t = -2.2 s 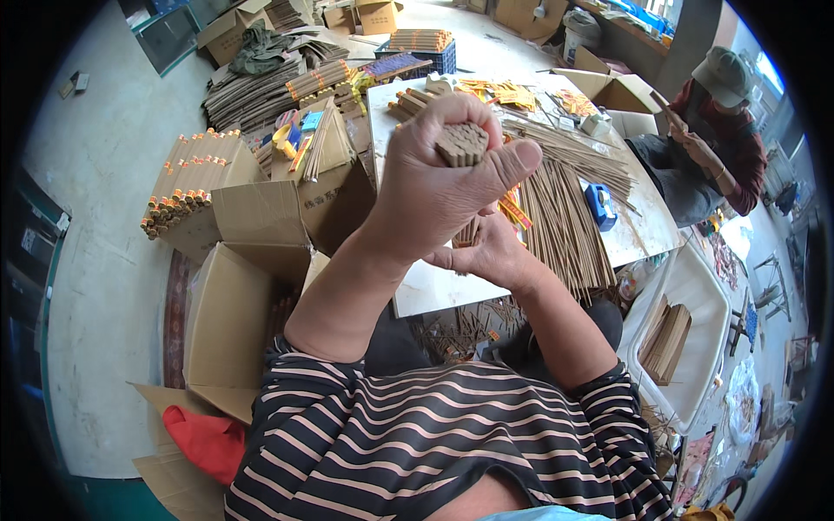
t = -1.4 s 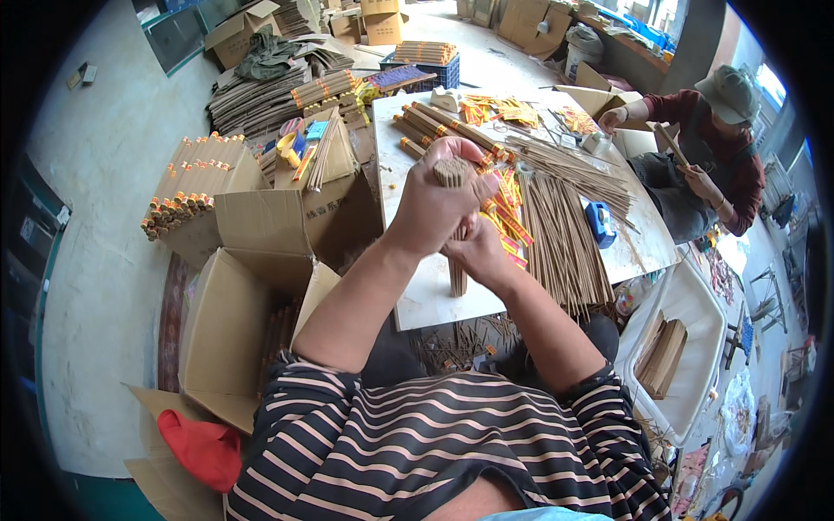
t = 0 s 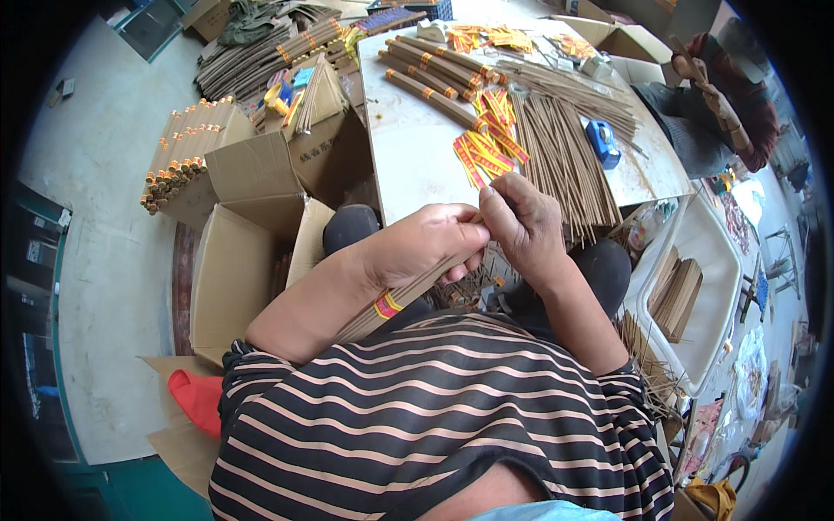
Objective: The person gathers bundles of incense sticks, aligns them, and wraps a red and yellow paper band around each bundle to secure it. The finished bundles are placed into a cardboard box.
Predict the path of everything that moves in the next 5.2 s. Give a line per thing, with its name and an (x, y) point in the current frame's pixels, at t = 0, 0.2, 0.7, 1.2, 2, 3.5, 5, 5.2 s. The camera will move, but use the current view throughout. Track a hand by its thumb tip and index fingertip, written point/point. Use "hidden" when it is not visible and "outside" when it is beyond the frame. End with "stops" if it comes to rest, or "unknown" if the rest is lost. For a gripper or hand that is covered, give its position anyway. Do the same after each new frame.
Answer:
bundle of brown incense sticks: (417, 284) (421, 291) (426, 275) (417, 253) (406, 247) (411, 274) (428, 261) (429, 261)
red and yellow paper band: hidden hidden hidden hidden (497, 158) (449, 227) stops
left hand: (484, 227)/(493, 238) (469, 218)/(484, 245) (443, 223)/(462, 253) (433, 212)/(447, 240) (419, 208)/(436, 232) (430, 218)/(456, 244) stops
right hand: (483, 194)/(489, 202) (472, 200)/(475, 209) (455, 232)/(448, 225) (474, 166)/(485, 167) (494, 155)/(499, 153) (448, 226)/(457, 239) (454, 234)/(462, 243) (454, 233)/(463, 242)

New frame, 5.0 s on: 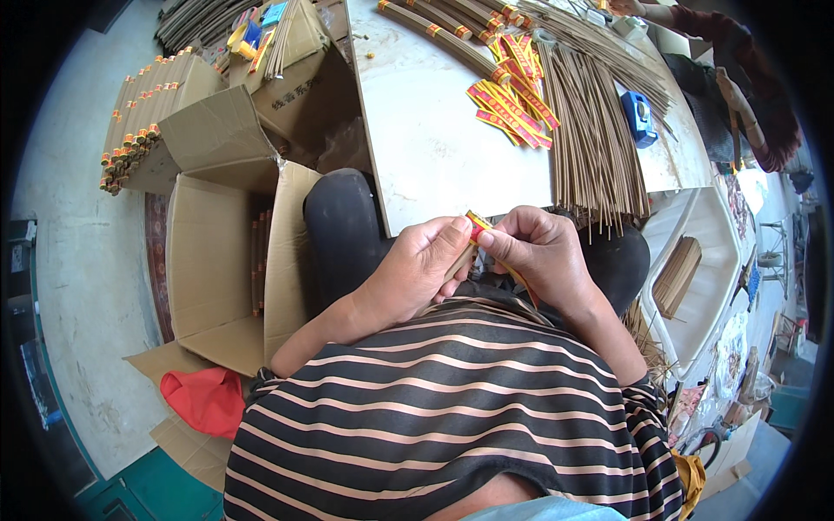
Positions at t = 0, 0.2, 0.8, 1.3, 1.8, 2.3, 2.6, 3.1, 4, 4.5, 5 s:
bundle of brown incense sticks: (446, 270) (447, 269) (453, 263) (475, 267) (475, 275) (474, 290) (471, 296) (456, 306) (453, 277) (441, 287) (443, 283)
red and yellow paper band: (481, 229) (482, 229) (478, 220) (485, 219) (493, 237) (499, 250) (497, 257) (504, 279) (486, 236) (479, 235) (480, 240)
left hand: (460, 219)/(479, 253) (461, 218)/(481, 251) (470, 221)/(483, 230) (485, 234)/(476, 208) (487, 245)/(460, 186) (496, 256)/(471, 200) (499, 264)/(479, 205) (486, 245)/(493, 218) (473, 234)/(464, 203) (463, 225)/(481, 232) (458, 217)/(488, 238)
right hand: (481, 237)/(489, 244) (482, 237)/(489, 244) (490, 223)/(514, 217) (493, 240)/(488, 236) (501, 255)/(483, 239) (503, 264)/(493, 248) (506, 266)/(495, 258) (511, 278)/(499, 270) (485, 255)/(490, 255) (482, 249)/(495, 253) (482, 249)/(484, 220)

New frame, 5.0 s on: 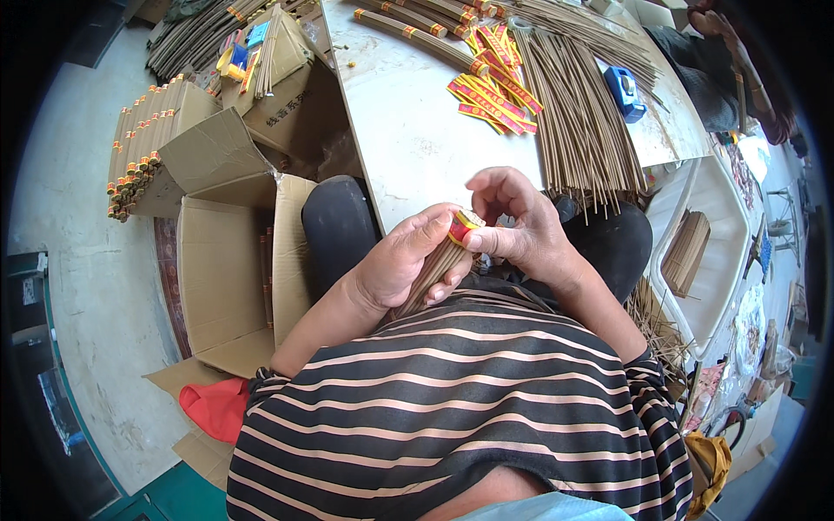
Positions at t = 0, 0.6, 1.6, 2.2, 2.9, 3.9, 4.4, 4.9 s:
bundle of brown incense sticks: (430, 275) (438, 277) (425, 261) (431, 262) (430, 267) (437, 266) (455, 263) (475, 254)
red and yellow paper band: (463, 229) (476, 223) (459, 200) (461, 205) (464, 211) (471, 211) (486, 207) (503, 197)
left hand: (438, 209)/(472, 227) (468, 220)/(489, 237) (437, 185)/(466, 206) (436, 191)/(462, 212) (438, 195)/(465, 209) (453, 199)/(477, 222) (474, 196)/(493, 215) (495, 181)/(505, 199)
right hand: (464, 238)/(467, 209) (468, 239)/(483, 223) (486, 199)/(470, 191) (468, 220)/(468, 187) (452, 232)/(468, 187) (474, 225)/(467, 193) (489, 223)/(480, 191) (535, 226)/(541, 207)

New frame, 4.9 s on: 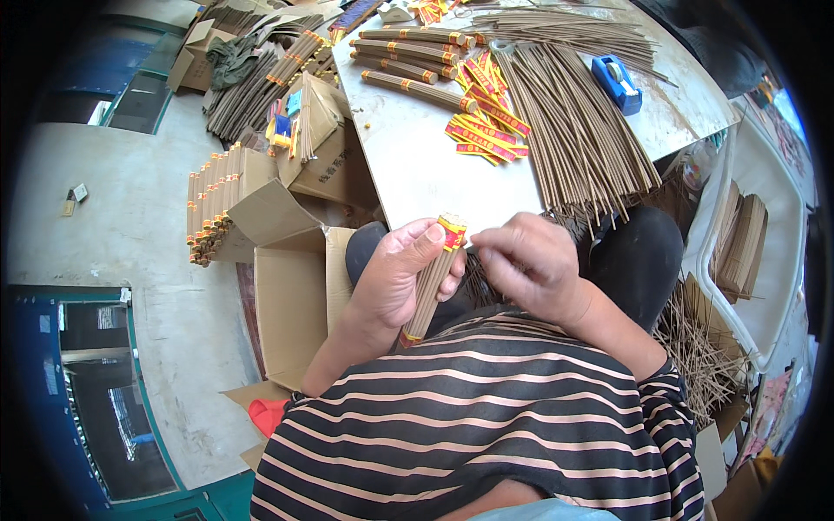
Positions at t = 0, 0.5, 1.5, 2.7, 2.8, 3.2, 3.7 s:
bundle of brown incense sticks: (429, 287) (450, 231) (533, 106) (530, 116) (516, 125) (524, 133) (523, 130)
red and yellow paper band: (451, 234) (470, 151) (514, 33) (506, 38) (488, 43) (500, 47) (508, 49)
left hand: (434, 223)/(459, 234) (448, 150)/(475, 158) (480, 26)/(512, 40) (485, 29)/(507, 33) (462, 40)/(481, 36) (480, 45)/(493, 50) (483, 43)/(505, 49)
right hand: (487, 255)/(479, 238) (495, 227)/(479, 163) (530, 178)/(545, 42) (527, 174)/(539, 56) (517, 179)/(528, 54) (519, 174)/(534, 49) (524, 178)/(534, 58)

